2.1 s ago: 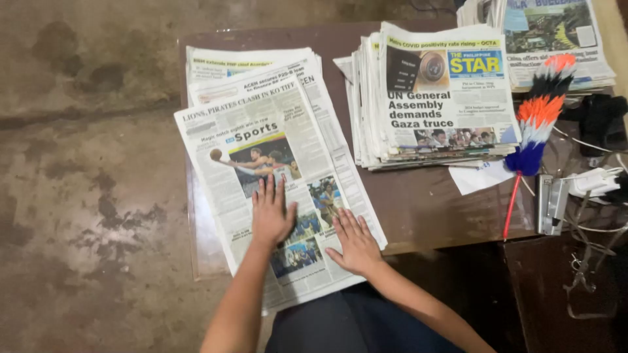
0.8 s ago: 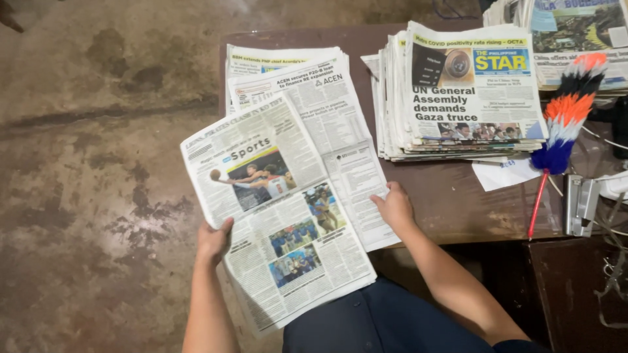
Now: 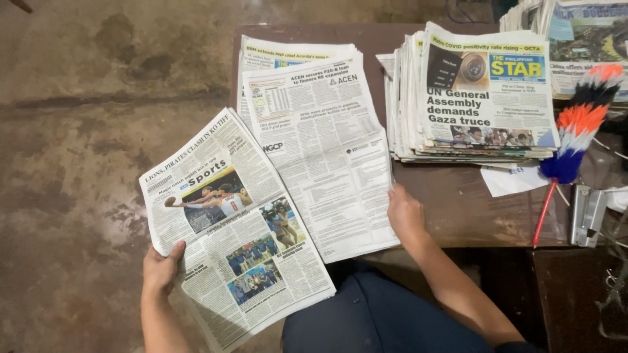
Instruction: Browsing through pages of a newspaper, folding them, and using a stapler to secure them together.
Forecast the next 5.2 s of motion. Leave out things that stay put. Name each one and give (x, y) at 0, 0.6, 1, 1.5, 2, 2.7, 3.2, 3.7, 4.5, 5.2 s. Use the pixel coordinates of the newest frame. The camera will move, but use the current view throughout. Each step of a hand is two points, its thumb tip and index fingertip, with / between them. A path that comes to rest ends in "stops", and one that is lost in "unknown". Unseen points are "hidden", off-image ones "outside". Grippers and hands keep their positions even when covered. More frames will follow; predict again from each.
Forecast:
newspaper sports section: (235, 226) (237, 220) (224, 235) (227, 236) (239, 221) (195, 245) (189, 205) (309, 183) (303, 267) (295, 268)
newspaper business sheet (ACEN / STI headlines): (322, 159) (328, 152) (334, 158) (329, 156) (412, 128) (326, 163) (451, 72) (467, 83) (312, 164) (312, 146)
left hand: (180, 244)/(173, 241) (182, 239)/(175, 236) (166, 258)/(158, 254) (165, 258)/(158, 254) (177, 234)/(170, 229) (128, 248)/(110, 240) (59, 250)/(40, 222) (268, 192)/(250, 183) stops
right hand: (392, 193)/(394, 186) (409, 180)/(412, 154) (331, 257)/(320, 239) (349, 224)/(339, 219) (452, 171)/(461, 158) (325, 230)/(327, 236) outside/(627, 44) (421, 172)/(403, 148) (331, 257)/(319, 253) (451, 163)/(456, 161)

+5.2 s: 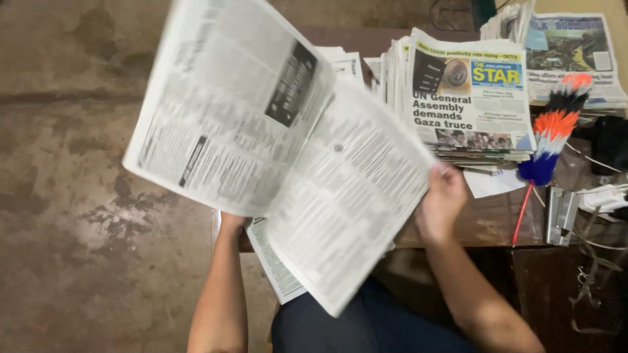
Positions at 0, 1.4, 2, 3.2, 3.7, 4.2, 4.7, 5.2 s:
newspaper business sheet (ACEN / STI headlines): (299, 147) (296, 178) (289, 178) (208, 206) (196, 213) (194, 212) (192, 210) (197, 221)
newspaper sheet with notices and tables: (345, 69) (345, 69) (345, 69) (315, 155) (303, 161) (306, 160) (308, 159) (416, 129)
left hand: (255, 193)/(236, 181) (251, 191)/(238, 184) (233, 195)/(232, 186) (160, 215)/(142, 205) (141, 227)/(129, 215) (137, 227)/(125, 215) (135, 229)/(122, 219) (129, 232)/(123, 225)
right hand: (434, 167)/(439, 166) (388, 251)/(387, 232) (382, 251)/(382, 236) (328, 256)/(324, 247) (347, 251)/(349, 252) (383, 224)/(382, 222) (382, 223)/(386, 222) (538, 95)/(546, 83)

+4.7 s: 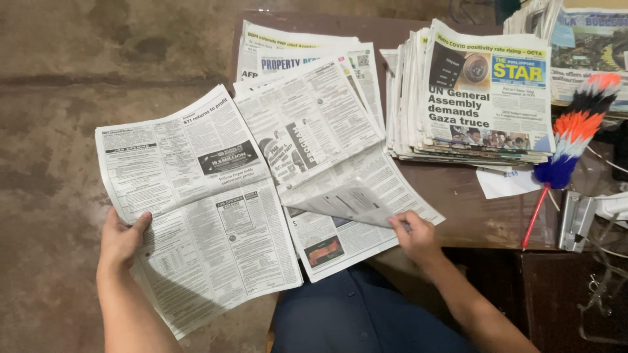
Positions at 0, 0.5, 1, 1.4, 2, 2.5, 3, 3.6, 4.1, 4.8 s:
newspaper business sheet (ACEN / STI headlines): (201, 201) (205, 211) (214, 203) (221, 250) (223, 254) (218, 256) hidden hidden hidden hidden
newspaper sheet with notices and tables: (322, 157) (433, 127) (412, 88) (287, 189) (268, 177) (260, 184) (247, 200) (244, 201) (246, 202) (238, 207)
left hand: (145, 217)/(133, 207) (140, 220)/(134, 213) (159, 214)/(145, 200) (204, 232)/(183, 230) (205, 233)/(186, 230) (199, 229)/(186, 230) (210, 227)/(189, 227) (195, 233)/(184, 229) (184, 234)/(187, 231) (202, 231)/(185, 233)
right hand: (392, 223)/(396, 222) (569, 96)/(580, 83) outside (382, 170)/(388, 178) (356, 213)/(357, 217) (340, 229)/(343, 228) (337, 246)/(341, 245) (348, 211)/(351, 202) (348, 213)/(348, 208) (337, 224)/(344, 220)

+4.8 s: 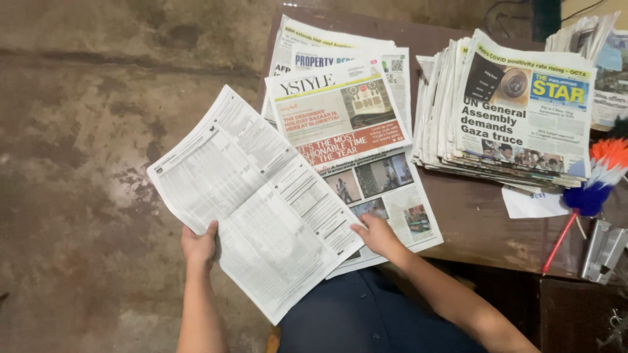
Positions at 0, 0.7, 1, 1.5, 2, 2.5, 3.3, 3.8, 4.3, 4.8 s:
newspaper sheet with notices and tables: (255, 201) (237, 205) (238, 217) (250, 217) (264, 210) (241, 219) hidden hidden hidden hidden
newspaper YStyle / entertainment section: (351, 159) (353, 162) (353, 157) (447, 151) (492, 101) (312, 171) (273, 194) (274, 198) (268, 202) (264, 203)
left hand: (217, 222)/(200, 221) (197, 225)/(179, 222) (193, 226)/(173, 222) (199, 236)/(187, 232) (226, 225)/(206, 218) (235, 224)/(216, 218) (234, 221)/(214, 217) (226, 221)/(215, 216) stops
right hand: (352, 228)/(358, 224) (381, 247)/(374, 235) (442, 213)/(439, 213) (581, 151)/(574, 141) (583, 89)/(610, 93) (383, 234)/(389, 225) (377, 232)/(381, 221) (371, 231)/(371, 219) (366, 241)/(366, 226) (367, 239)/(373, 233)

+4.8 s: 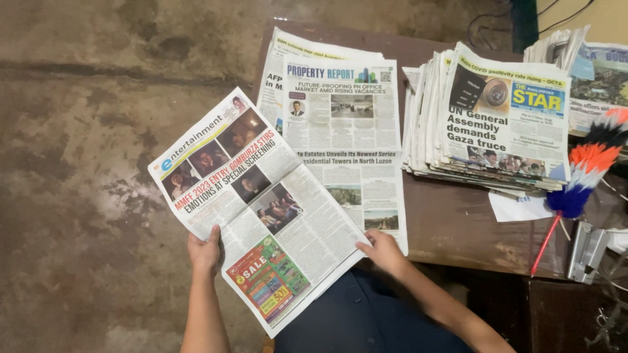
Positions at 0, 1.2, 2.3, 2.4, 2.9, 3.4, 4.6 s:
newspaper YStyle / entertainment section: (257, 208) (252, 206) (239, 109) (239, 109) (243, 109) hidden hidden
newspaper Property Report section: (345, 154) (405, 109) (250, 196) (249, 196) (257, 202) (258, 198) (268, 207)
left hand: (220, 225)/(206, 224) (209, 224)/(197, 223) (223, 227)/(210, 217) (221, 226)/(209, 217) (220, 221)/(208, 215) (177, 227)/(202, 221) (202, 231)/(198, 215)
right hand: (359, 244)/(365, 238) (474, 152)/(469, 144) (342, 232)/(343, 228) (349, 206)/(355, 190) (361, 206)/(363, 205) (361, 233)/(358, 220) (318, 190)/(335, 176)

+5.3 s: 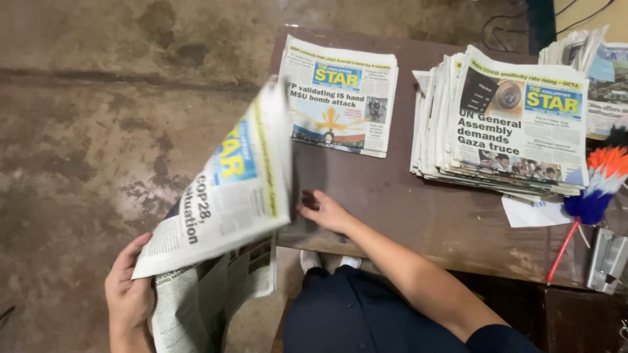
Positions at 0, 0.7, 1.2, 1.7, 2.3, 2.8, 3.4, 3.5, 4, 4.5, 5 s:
newspaper Property Report section: (221, 216) (281, 201) (298, 188) (344, 190) (397, 176) (340, 213) (341, 217) (341, 220) (328, 224) (306, 222) (321, 169)
left hand: (153, 264)/(148, 238) (231, 199)/(230, 200) (256, 187)/(248, 180) (274, 151)/(278, 142) (316, 121)/(328, 112) (346, 163)/(357, 160) (264, 191)/(236, 194) (265, 202)/(243, 201) (240, 220)/(237, 226) (199, 221)/(200, 224) (206, 193)/(207, 182)
right hand: (301, 210)/(305, 193) (328, 194)/(344, 185) (355, 188)/(357, 185) (367, 246)/(369, 237) (458, 230)/(453, 220) (429, 257)/(420, 247) (428, 246)/(427, 250) (431, 238)/(427, 244) (414, 246)/(417, 245) (417, 257)/(412, 256) (450, 231)/(451, 220)

